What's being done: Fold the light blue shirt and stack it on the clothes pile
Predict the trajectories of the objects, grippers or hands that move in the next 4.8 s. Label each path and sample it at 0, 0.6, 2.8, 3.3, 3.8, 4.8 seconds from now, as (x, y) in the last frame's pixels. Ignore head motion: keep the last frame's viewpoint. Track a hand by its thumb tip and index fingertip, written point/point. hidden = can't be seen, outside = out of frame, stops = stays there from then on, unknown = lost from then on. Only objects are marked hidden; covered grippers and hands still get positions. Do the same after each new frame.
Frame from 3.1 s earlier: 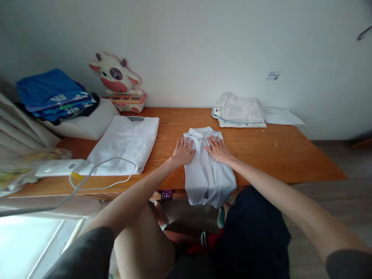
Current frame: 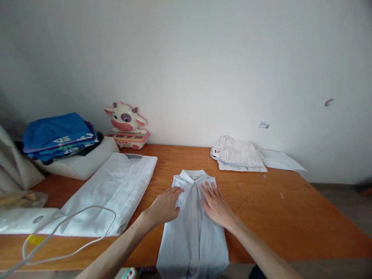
light blue collared shirt: (193, 229) (193, 229) hidden hidden outside (201, 215)
left hand: (175, 208)/(185, 192) (184, 216)/(189, 196) unknown

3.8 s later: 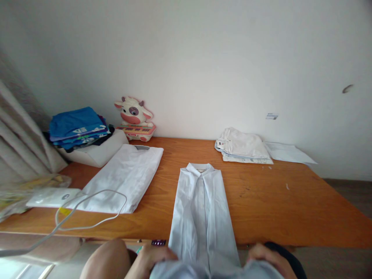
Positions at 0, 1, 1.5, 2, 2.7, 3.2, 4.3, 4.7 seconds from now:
light blue collared shirt: (203, 231) (202, 198) (201, 199) (200, 197) (204, 186) (204, 186) (204, 186) (202, 193)
left hand: (171, 241)/(172, 242) (185, 181)/(186, 169) (186, 179)/(184, 167) (185, 179)/(185, 169) (207, 215)/(206, 189) (204, 218)/(205, 188) (192, 195)/(192, 178) (193, 195)/(189, 188)

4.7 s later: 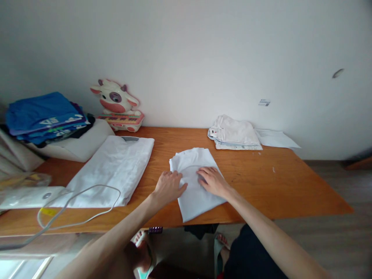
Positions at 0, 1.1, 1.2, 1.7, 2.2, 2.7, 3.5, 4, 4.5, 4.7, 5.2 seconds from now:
light blue collared shirt: (195, 183) (199, 180) (199, 181) (197, 184) (196, 190) (222, 164) (233, 130) stops
white folded shirt with grey neckline: (113, 170) (113, 170) (113, 170) (113, 170) (113, 170) (113, 170) (113, 170) (124, 167) (182, 171) (182, 172) (190, 175)
left hand: (186, 183)/(183, 178) (174, 167)/(170, 162) (175, 165)/(173, 163) (176, 176)/(178, 175) (177, 188)/(179, 179) (209, 164)/(206, 153) (150, 164)/(140, 155) (153, 165)/(152, 160) (171, 161)/(168, 152) (160, 163)/(155, 156) (169, 174)/(167, 173)
right hand: (199, 180)/(195, 171) (223, 172)/(222, 168) (227, 176)/(229, 175) (229, 177)/(232, 179) (231, 193)/(224, 176) (262, 156)/(256, 140) (203, 170)/(200, 165) (204, 170)/(201, 168) (206, 173)/(208, 159) (205, 172)/(207, 175) (205, 174)/(207, 162)

